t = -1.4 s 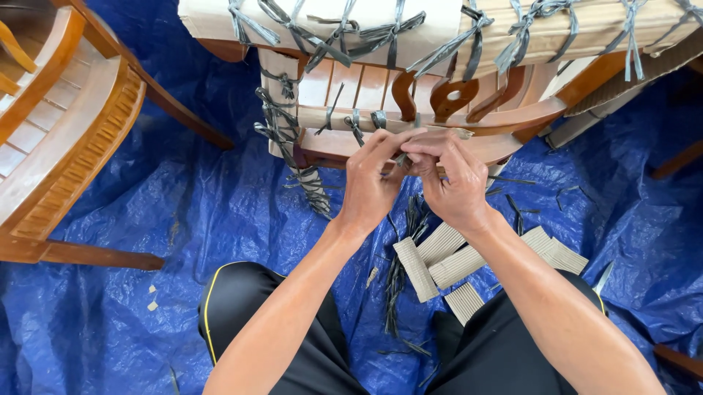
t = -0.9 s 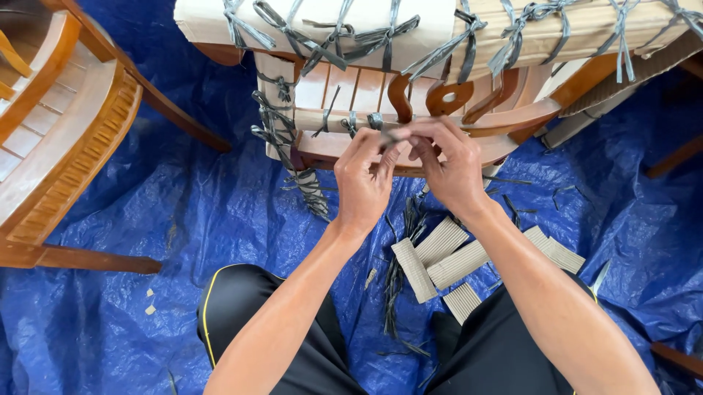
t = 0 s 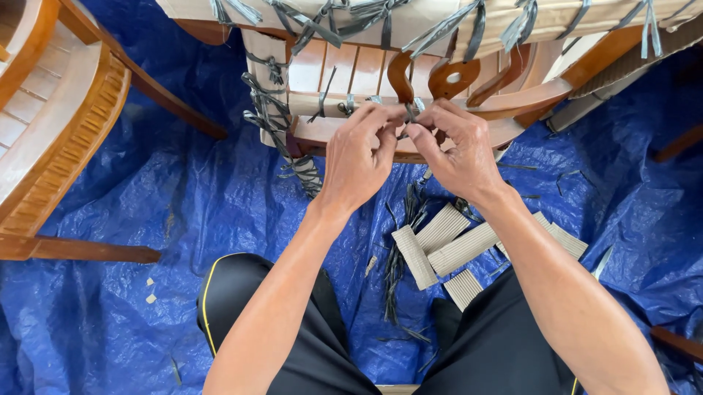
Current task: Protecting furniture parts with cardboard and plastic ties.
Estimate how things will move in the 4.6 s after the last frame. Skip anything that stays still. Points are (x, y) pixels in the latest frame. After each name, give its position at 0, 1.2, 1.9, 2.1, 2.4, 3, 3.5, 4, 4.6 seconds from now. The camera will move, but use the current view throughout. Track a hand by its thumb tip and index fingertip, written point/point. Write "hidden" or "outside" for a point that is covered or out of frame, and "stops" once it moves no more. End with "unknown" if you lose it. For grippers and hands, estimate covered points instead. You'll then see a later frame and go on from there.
grey plastic tie: (409, 116) (408, 118) (422, 109) (413, 117) (411, 118) (402, 106) (420, 119) (419, 129) (414, 137)
left hand: (391, 125)/(403, 110) (390, 130)/(388, 142) (400, 134)/(401, 136) (401, 135)/(402, 137) (399, 138)/(402, 140) (418, 131)/(410, 134) (427, 129)/(419, 109) (412, 143)/(406, 142) (410, 138)/(416, 126)
right hand: (413, 128)/(417, 127) (424, 112)/(427, 107) (453, 85)/(461, 87) (421, 114)/(426, 106) (426, 112)/(423, 103) (424, 113)/(427, 107) (428, 125)/(420, 111) (428, 122)/(421, 119) (426, 143)/(422, 135)

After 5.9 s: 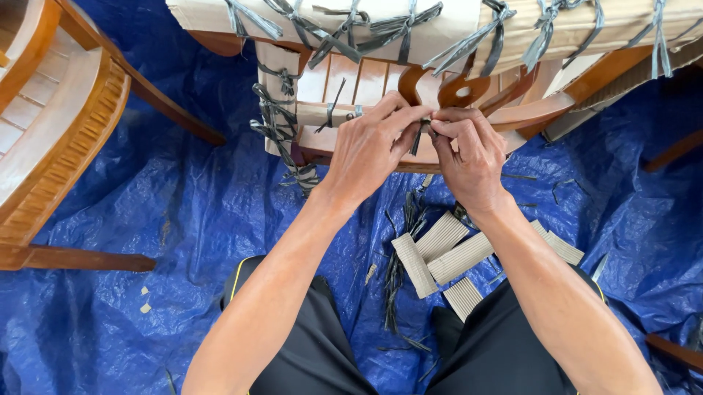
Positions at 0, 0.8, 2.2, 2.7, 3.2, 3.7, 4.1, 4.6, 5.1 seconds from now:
grey plastic tie: hidden hidden hidden hidden (383, 267) (431, 247) (448, 226) (449, 195) (452, 165)
left hand: (416, 126)/(426, 113) (400, 116)/(400, 112) (417, 121)/(411, 116) (421, 124)/(418, 117) (423, 125)/(423, 118) (421, 201)/(445, 190) (449, 243)/(452, 238) (439, 161)/(450, 172) (388, 117)/(409, 133)
right hand: (432, 127)/(442, 127) (436, 135)/(447, 137) (388, 279)/(398, 287) (392, 281)/(398, 284) (380, 276)/(382, 278) (453, 250)/(451, 260) (468, 217)/(460, 232) (463, 194)/(447, 223) (473, 177)/(467, 196)

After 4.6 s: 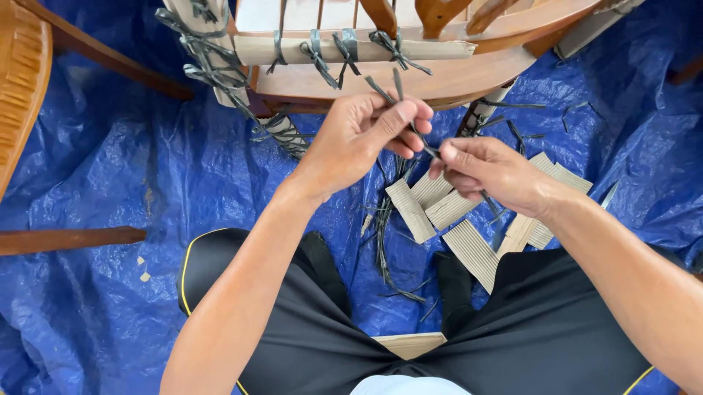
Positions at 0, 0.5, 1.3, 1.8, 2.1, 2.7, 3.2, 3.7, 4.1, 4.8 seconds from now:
grey plastic tie: (428, 147) (430, 109) (453, 117) (449, 73) (447, 42) (448, 44) (451, 48) (442, 42) (450, 60) (425, 95)
left hand: (409, 106)/(427, 119) (337, 54)/(370, 74) (426, 75)/(441, 35) (454, 87)/(441, 21) (465, 97)/(431, 24) (460, 55)/(450, 19) (456, 59)/(440, 17) (454, 49)/(440, 28) (442, 69)/(441, 54) (408, 98)/(420, 83)
right hand: (447, 144)/(431, 179) (459, 121)/(453, 145) (448, 92)/(436, 83) (432, 64)/(434, 64) (429, 67)/(432, 55) (440, 55)/(426, 60) (446, 55)/(433, 57) (432, 59)/(424, 59) (430, 66)/(425, 66) (436, 112)/(427, 104)

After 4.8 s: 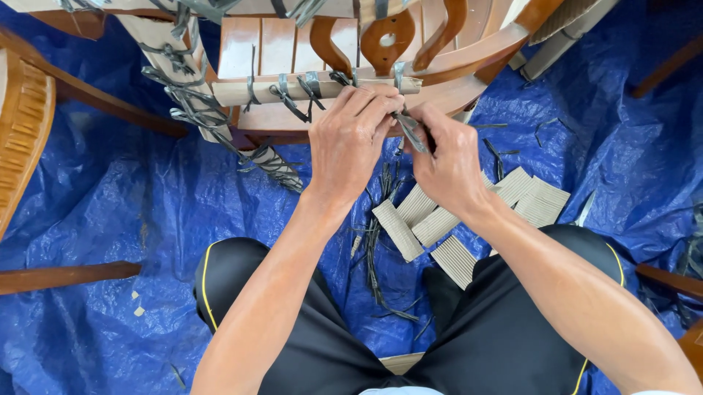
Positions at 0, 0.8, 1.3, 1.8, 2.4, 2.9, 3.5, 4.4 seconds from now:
grey plastic tie: (403, 114) (413, 101) (397, 94) (391, 116) (411, 96) (418, 81) (416, 84) (412, 90)
left hand: (388, 117)/(398, 104) (393, 111)/(399, 96) (391, 108)/(391, 95) (391, 125)/(391, 105) (396, 105)/(397, 87) (380, 95)/(400, 58) (398, 111)/(398, 101) (388, 91)/(404, 63)
right hand: (415, 129)/(406, 122) (469, 97)/(464, 111) (415, 157)/(409, 153) (404, 95)/(392, 81) (407, 97)/(397, 79) (406, 91)/(412, 98) (417, 78)/(417, 92) (415, 99)/(412, 87)

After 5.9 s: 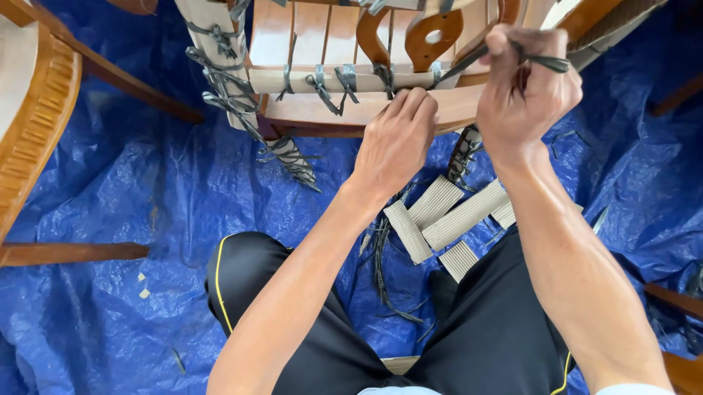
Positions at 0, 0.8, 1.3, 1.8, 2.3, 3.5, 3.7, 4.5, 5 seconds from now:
grey plastic tie: (450, 71) (452, 72) (436, 70) (441, 88) (448, 91) (437, 78) (441, 79) (432, 90) (441, 90)
left hand: (435, 119)/(429, 113) (436, 121)/(430, 119) (452, 93)/(438, 96) (417, 97)/(440, 61) (427, 94)/(428, 68) (416, 94)/(409, 94) (408, 92)/(401, 94) (401, 94)/(402, 68) (418, 133)/(419, 128)
right hand: (509, 30)/(511, 43) (471, 63)/(463, 66) (440, 96)/(440, 81) (443, 89)/(442, 86) (447, 98)/(443, 84) (457, 80)/(465, 76) (481, 76)/(486, 77) (433, 142)/(443, 139) (449, 154)/(467, 146)

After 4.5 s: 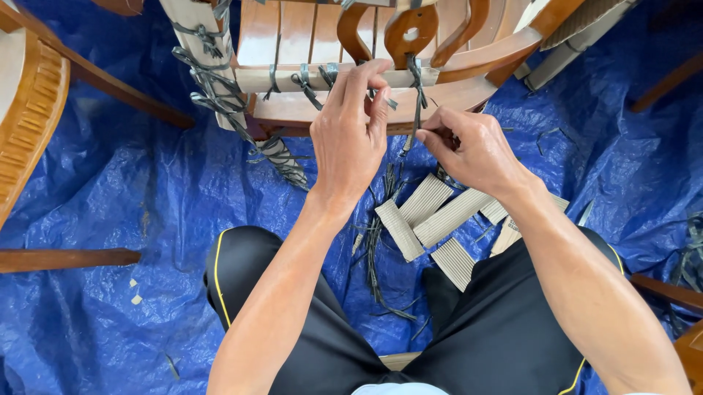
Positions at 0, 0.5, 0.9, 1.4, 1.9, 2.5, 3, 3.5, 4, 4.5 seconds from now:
corrugated cardboard strip: (399, 229) (399, 229) (399, 229) (410, 232) (405, 233) (503, 174) (516, 98) (517, 86) (505, 74) (498, 77)
left hand: (387, 89)/(386, 64) (405, 127)/(406, 123) (411, 198)/(410, 185) (409, 248)/(414, 241) (408, 255)/(409, 248) (497, 180)/(494, 165) (506, 106)/(518, 85) (481, 121)/(482, 90) (438, 123)/(426, 109) (470, 92)/(472, 95)
right hand: (420, 137)/(429, 134) (436, 148)/(453, 140) (491, 168)/(497, 162) (546, 163)/(549, 159) (536, 168)/(538, 166) (512, 178)/(500, 178) (510, 101)/(485, 105) (539, 66)/(501, 74) (549, 56)/(503, 68) (538, 55)/(491, 69)

